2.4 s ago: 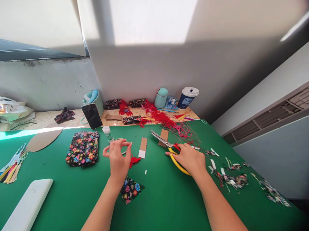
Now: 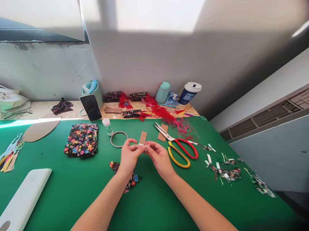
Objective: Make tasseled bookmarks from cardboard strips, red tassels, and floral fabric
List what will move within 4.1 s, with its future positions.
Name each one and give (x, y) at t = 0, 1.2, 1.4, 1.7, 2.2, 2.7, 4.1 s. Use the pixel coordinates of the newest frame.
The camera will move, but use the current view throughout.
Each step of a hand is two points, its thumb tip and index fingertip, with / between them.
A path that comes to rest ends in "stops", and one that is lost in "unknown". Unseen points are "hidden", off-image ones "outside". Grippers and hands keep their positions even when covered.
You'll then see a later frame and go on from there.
right hand: (147, 146)/(147, 148) (147, 147)/(146, 145) (147, 147)/(146, 147) (149, 148)/(146, 149) (148, 153)/(143, 150) (146, 149)/(145, 149) (149, 149)/(147, 150)

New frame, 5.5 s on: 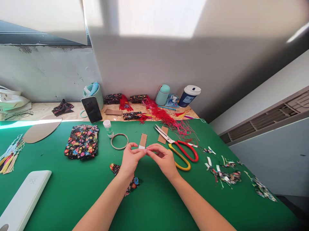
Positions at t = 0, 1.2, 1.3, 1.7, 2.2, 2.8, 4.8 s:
tiny white tape piece: (146, 151) (228, 164) (235, 168) (239, 171) (246, 173) hidden hidden
pile of fabric and tape scraps: (228, 178) (228, 178) (228, 178) (228, 178) (228, 178) (228, 178) (234, 194)
left hand: (149, 150)/(137, 146) (134, 143)/(129, 137) (132, 142)/(128, 136) (128, 140)/(124, 136) (129, 140)/(126, 136) (132, 141)/(129, 138) (133, 142)/(131, 139)
right hand: (148, 152)/(147, 152) (230, 163)/(227, 165) (238, 171)/(232, 170) (242, 172)/(241, 174) (249, 176)/(246, 178) (239, 173)/(240, 178) (240, 177)/(240, 179)

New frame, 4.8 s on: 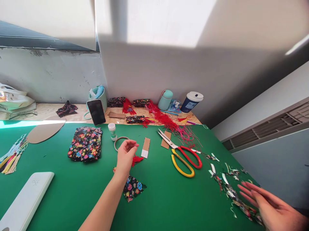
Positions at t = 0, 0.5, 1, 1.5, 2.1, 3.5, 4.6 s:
fabric-backed cardboard strip with white tape: (146, 148) (146, 148) (146, 147) (145, 143) (153, 141) (153, 144) (152, 148)
red tassel: (137, 160) (137, 160) (138, 156) (139, 153) hidden (147, 162) (149, 167)
pile of fabric and tape scraps: (241, 203) (246, 203) (252, 202) (258, 201) stops
left hand: (137, 146)/(136, 143) (137, 147)/(137, 144) (145, 157)/(144, 143) (143, 151)/(137, 135) (147, 149)/(145, 143) (150, 150)/(146, 148) (153, 152)/(150, 152)
right hand: (246, 186)/(245, 187) (232, 179)/(230, 176) (212, 146)/(214, 152) (150, 142)/(152, 143) (153, 142)/(152, 141) (157, 141)/(158, 133) (163, 138)/(156, 140)

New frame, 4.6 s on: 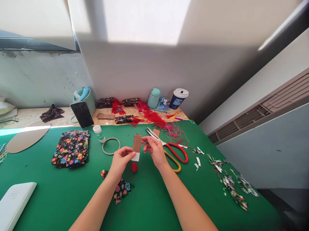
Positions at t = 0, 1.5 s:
red tassel: (134, 167) (129, 154)
left hand: (138, 152)/(135, 152) (132, 150)/(128, 146)
right hand: (148, 136)/(142, 139) (167, 158)/(172, 160)

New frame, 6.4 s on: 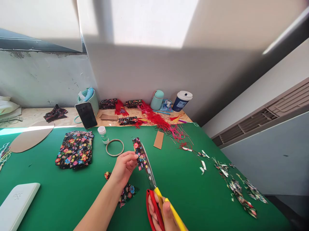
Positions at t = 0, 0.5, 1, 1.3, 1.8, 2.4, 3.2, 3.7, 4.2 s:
scissors with red and yellow handles: hidden hidden (175, 178) (183, 168) (182, 160) (188, 162) stops
fabric-backed cardboard strip with white tape: (140, 153) (139, 154) (134, 149) (129, 146) (137, 147) (134, 160) (144, 146) (143, 148) (142, 152)
red tassel: hidden hidden (130, 143) (131, 150) (131, 164) (131, 187) (144, 165) (142, 165) (145, 178)
left hand: (138, 155)/(135, 154) (138, 155)/(134, 155) (134, 151)/(130, 149) (131, 149)/(126, 146) (132, 147)/(128, 146) (132, 144)/(136, 144) (141, 149)/(140, 150) (142, 168)/(141, 164) (143, 165)/(139, 162)

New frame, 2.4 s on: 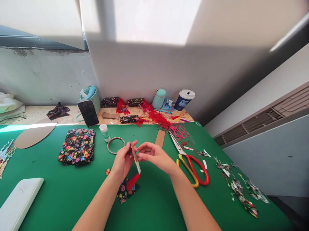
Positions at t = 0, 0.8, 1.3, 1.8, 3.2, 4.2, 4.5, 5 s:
fabric-backed cardboard strip with white tape: (135, 158) (145, 144) (144, 146) (142, 150) (141, 148) hidden hidden hidden
red tassel: (132, 182) (145, 162) (143, 163) (146, 175) (148, 183) stops
small floral fabric piece: (125, 190) (125, 190) (125, 190) (125, 190) (140, 168) (142, 150) stops
left hand: (133, 142)/(137, 142) (142, 147)/(141, 148) (142, 166)/(142, 161) (144, 163)/(140, 160) (135, 155)/(131, 149) (138, 157)/(140, 151) stops
right hand: (139, 154)/(138, 151) (146, 146)/(149, 143) (145, 147)/(146, 145) (146, 151)/(143, 150) (138, 168)/(137, 157) (143, 153)/(137, 142) (145, 152)/(137, 142) (143, 151)/(138, 139)

